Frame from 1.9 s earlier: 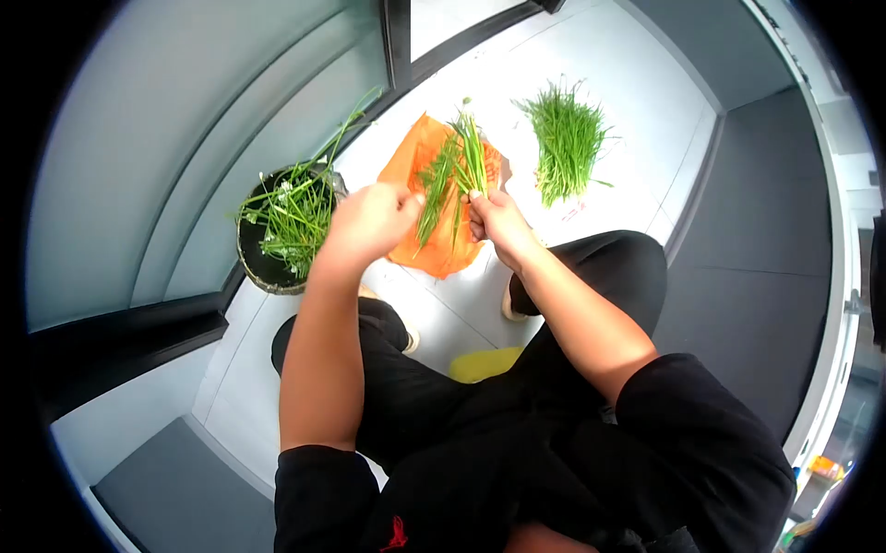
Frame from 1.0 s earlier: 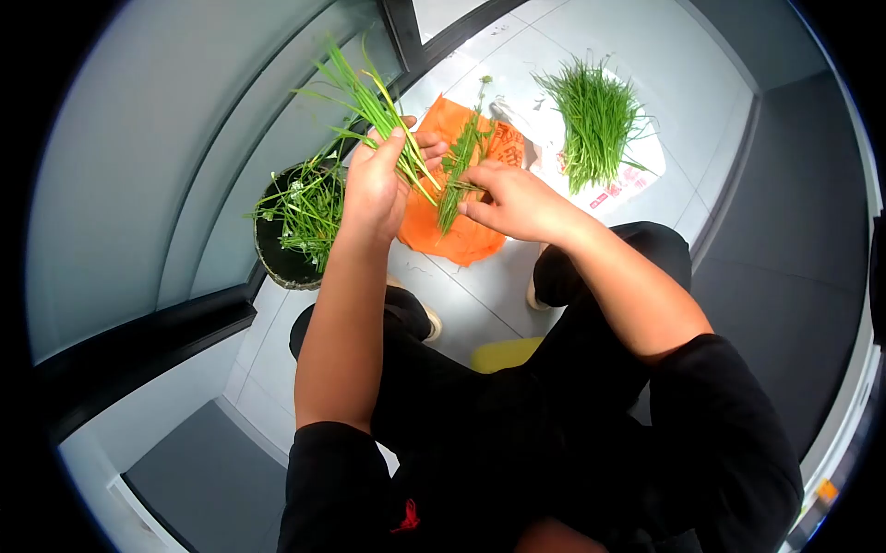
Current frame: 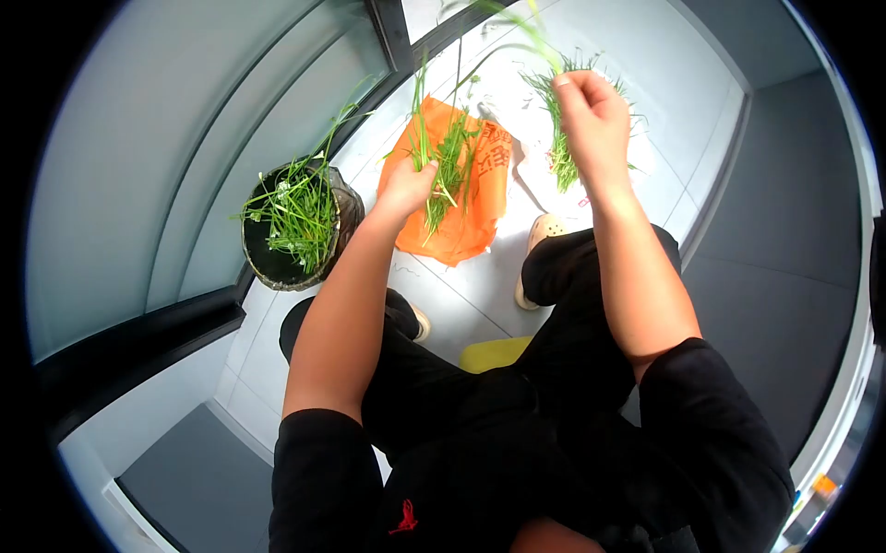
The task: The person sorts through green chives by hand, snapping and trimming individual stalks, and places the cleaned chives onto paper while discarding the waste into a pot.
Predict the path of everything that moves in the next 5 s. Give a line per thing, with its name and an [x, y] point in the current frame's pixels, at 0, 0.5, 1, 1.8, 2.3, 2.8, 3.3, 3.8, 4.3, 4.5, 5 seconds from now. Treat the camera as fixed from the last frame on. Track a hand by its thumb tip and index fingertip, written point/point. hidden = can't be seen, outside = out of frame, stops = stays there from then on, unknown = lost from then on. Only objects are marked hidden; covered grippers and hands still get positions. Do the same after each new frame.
small bunch of green chives: [421, 138] hidden hidden [396, 195] [396, 195] [396, 195] [396, 195] [384, 191] [376, 188] [383, 184] [400, 175]
chive stalk with a yellow leaf: [543, 44] [529, 55] [411, 101] [307, 112] [349, 110] [305, 119] [368, 104] [548, 88] hidden hidden hidden
left hand: [432, 163]/[434, 165] [448, 163]/[421, 144] [428, 128]/[442, 132] [326, 111]/[342, 105] [360, 114]/[376, 111] [321, 130]/[338, 127] [376, 119]/[391, 118] [450, 107]/[446, 95] [227, 146]/[236, 136] [223, 153]/[234, 143] [227, 158]/[240, 142]
right hand: [559, 81]/[556, 89] [545, 94]/[536, 102] [445, 155]/[451, 158] [453, 182]/[473, 184] [418, 160]/[418, 177] [342, 191]/[342, 187] [422, 150]/[406, 171] [560, 125]/[561, 123] [401, 182]/[403, 173] [373, 192]/[371, 172] [426, 176]/[426, 174]

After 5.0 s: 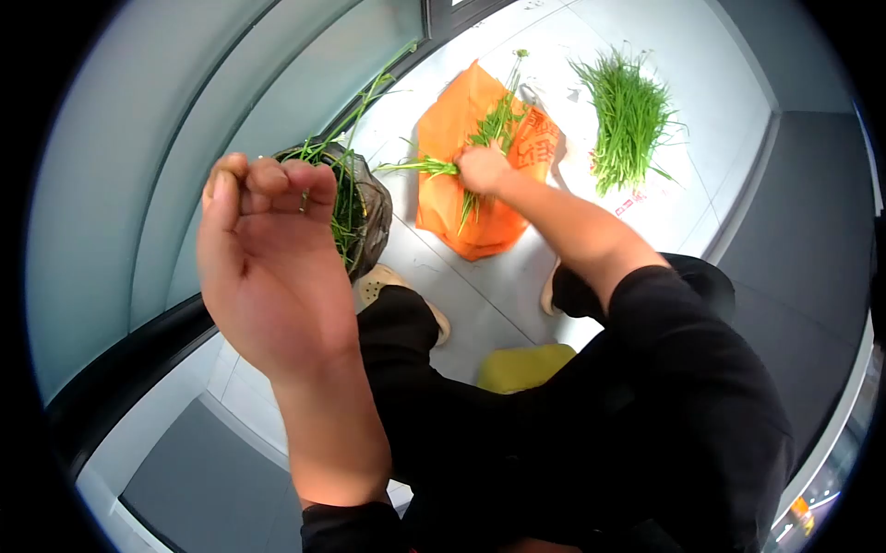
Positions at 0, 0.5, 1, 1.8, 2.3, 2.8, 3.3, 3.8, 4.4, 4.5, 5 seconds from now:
small bunch of green chives: [436, 166] [494, 177] hidden hidden hidden hidden hidden hidden hidden hidden hidden
thick chive stalk with a white base: hidden hidden hidden [534, 188] [569, 171] [608, 149] [698, 114] [637, 140] [700, 131] [691, 138] [682, 124]
single yellow-green chive leaf: hidden hidden hidden hidden hidden hidden hidden [587, 125] [498, 66] [553, 100] [509, 111]
left hand: [220, 188]/[244, 158] [266, 143]/[293, 122] [256, 145]/[313, 173] [520, 222]/[512, 193] [564, 186]/[587, 194] [609, 223]/[608, 235] [592, 198]/[584, 203] [589, 164]/[589, 166] [541, 127]/[546, 129] [591, 162]/[585, 160] [544, 179]/[535, 209]
right hand: [466, 169]/[464, 165] [505, 148]/[491, 144] [472, 221]/[479, 228] [545, 220]/[564, 229] [613, 220]/[612, 242] [598, 184]/[598, 207] [675, 147]/[667, 165] [620, 173]/[619, 201] [683, 132]/[665, 141] [663, 146]/[648, 158] [659, 127]/[646, 143]

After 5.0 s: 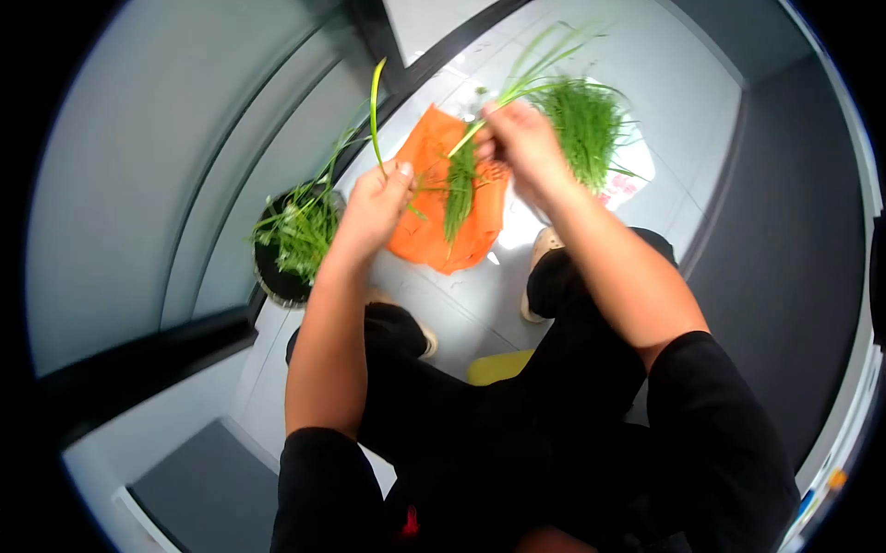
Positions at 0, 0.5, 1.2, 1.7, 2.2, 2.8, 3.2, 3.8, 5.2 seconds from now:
thick chive stalk with a white base: [507, 97] [487, 107] [574, 150] hidden hidden hidden hidden hidden hidden
single yellow-green chive leaf: [375, 131] [290, 218] hidden hidden hidden hidden hidden hidden hidden
thin chive stalk with narrow leaves: hidden hidden hidden [462, 180] [425, 151] [397, 156] [422, 162] [425, 174] [413, 169]
left hand: [408, 166]/[411, 188] [299, 238]/[277, 219] [545, 183]/[541, 178] [457, 194]/[460, 197] [427, 163]/[438, 156] [416, 184]/[418, 190] [420, 192]/[427, 185] [395, 181]/[402, 178] [430, 187]/[440, 193]
right hand: [485, 106]/[485, 122] [472, 117]/[477, 134] [574, 162]/[586, 170] [485, 163]/[486, 160] [452, 177]/[461, 187] [431, 208]/[432, 204] [441, 200]/[438, 207] [452, 185]/[434, 190] [445, 198]/[446, 167]

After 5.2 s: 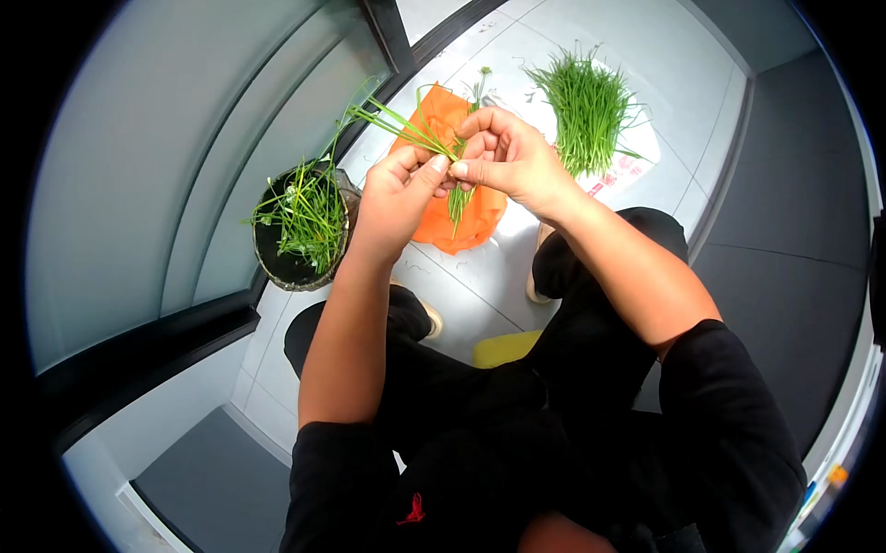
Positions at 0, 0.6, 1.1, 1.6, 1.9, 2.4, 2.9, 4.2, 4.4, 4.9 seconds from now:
thin chive stalk with narrow leaves: [424, 140] [425, 136] [460, 120] [460, 110] [454, 110] [472, 106] [611, 69] hidden hidden hidden
long slender chive stalk: hidden hidden hidden hidden hidden hidden hidden [433, 152] [435, 150] [457, 137]
left hand: [441, 158]/[452, 164] [440, 157]/[446, 164] [452, 166]/[457, 167] [269, 179]/[269, 195] [282, 244]/[287, 222] [279, 235]/[278, 228] [532, 122]/[532, 91] [433, 201]/[439, 202] [442, 188]/[459, 197] [435, 183]/[438, 200]
right hand: [457, 169]/[457, 137] [454, 162]/[453, 175] [479, 132]/[473, 143] [479, 130]/[474, 141] [476, 133]/[476, 150] [487, 124]/[482, 135] [612, 95]/[610, 100] [430, 158]/[441, 165] [435, 153]/[446, 161] [454, 120]/[461, 134]

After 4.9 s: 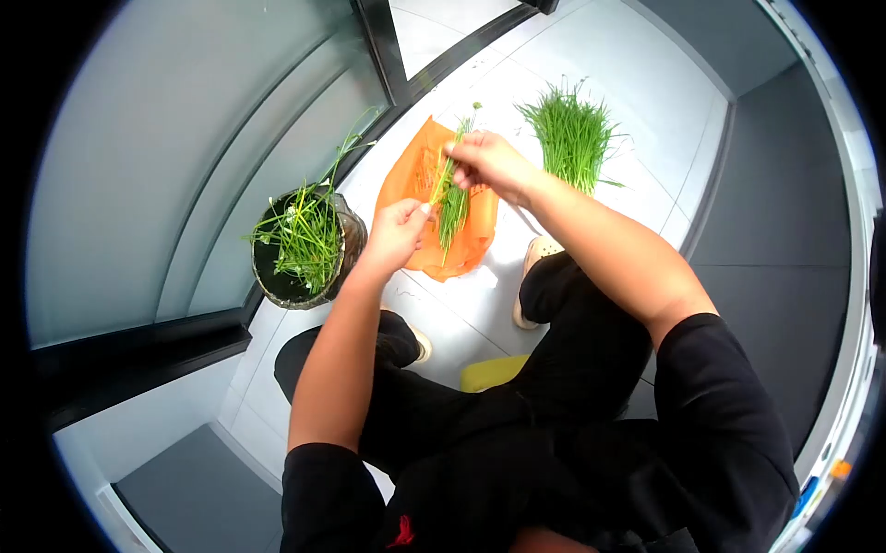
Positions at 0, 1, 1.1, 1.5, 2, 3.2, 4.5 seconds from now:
long slender chive stalk: [450, 163] [498, 94] [501, 91] [467, 124] [572, 116] hidden hidden
chive stalk with curling leaves: hidden hidden hidden hidden hidden [428, 166] [393, 147]
left hand: [429, 206]/[431, 221] [426, 186]/[431, 196] [426, 182]/[431, 190] [433, 176]/[440, 189] [440, 202]/[443, 210] [432, 182]/[433, 187] [336, 211]/[335, 210]
right hand: [448, 148]/[454, 161] [480, 94]/[470, 109] [481, 97]/[472, 112] [440, 142]/[440, 161] [561, 124]/[568, 137] [480, 159]/[487, 164] [394, 173]/[385, 182]

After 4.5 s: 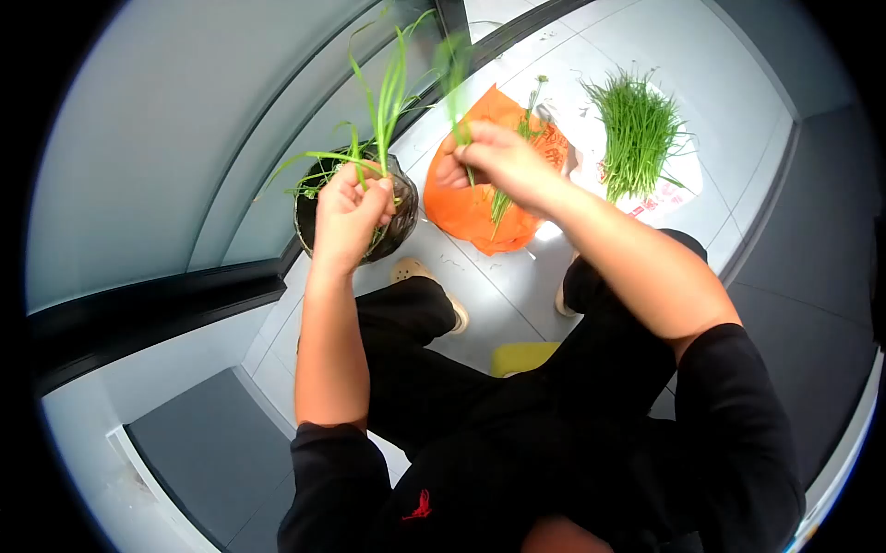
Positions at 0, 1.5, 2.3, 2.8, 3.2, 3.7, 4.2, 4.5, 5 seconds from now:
chive stalk with curling leaves: [458, 118] [504, 81] [531, 74] [542, 78] [653, 63] [625, 161] hidden hidden hidden
loose chive leaves: [382, 138] [326, 180] hidden hidden hidden hidden hidden hidden hidden
leafy weed sprig: hidden hidden hidden [517, 151] [517, 151] [517, 151] [518, 145] [523, 143] [510, 134]
left hand: [388, 180]/[388, 179] [333, 196]/[324, 207] [463, 193]/[455, 202] [338, 211]/[333, 210] [362, 175]/[362, 174] [505, 200]/[500, 202] [514, 190]/[506, 193] [507, 187]/[506, 188] [487, 163]/[489, 164]
right hand: [456, 146]/[445, 154] [490, 97]/[484, 104] [510, 87]/[504, 95] [534, 93]/[525, 99] [644, 51]/[634, 59] [617, 177]/[619, 177] [564, 166]/[562, 168] [566, 150]/[567, 155] [542, 157]/[549, 130]

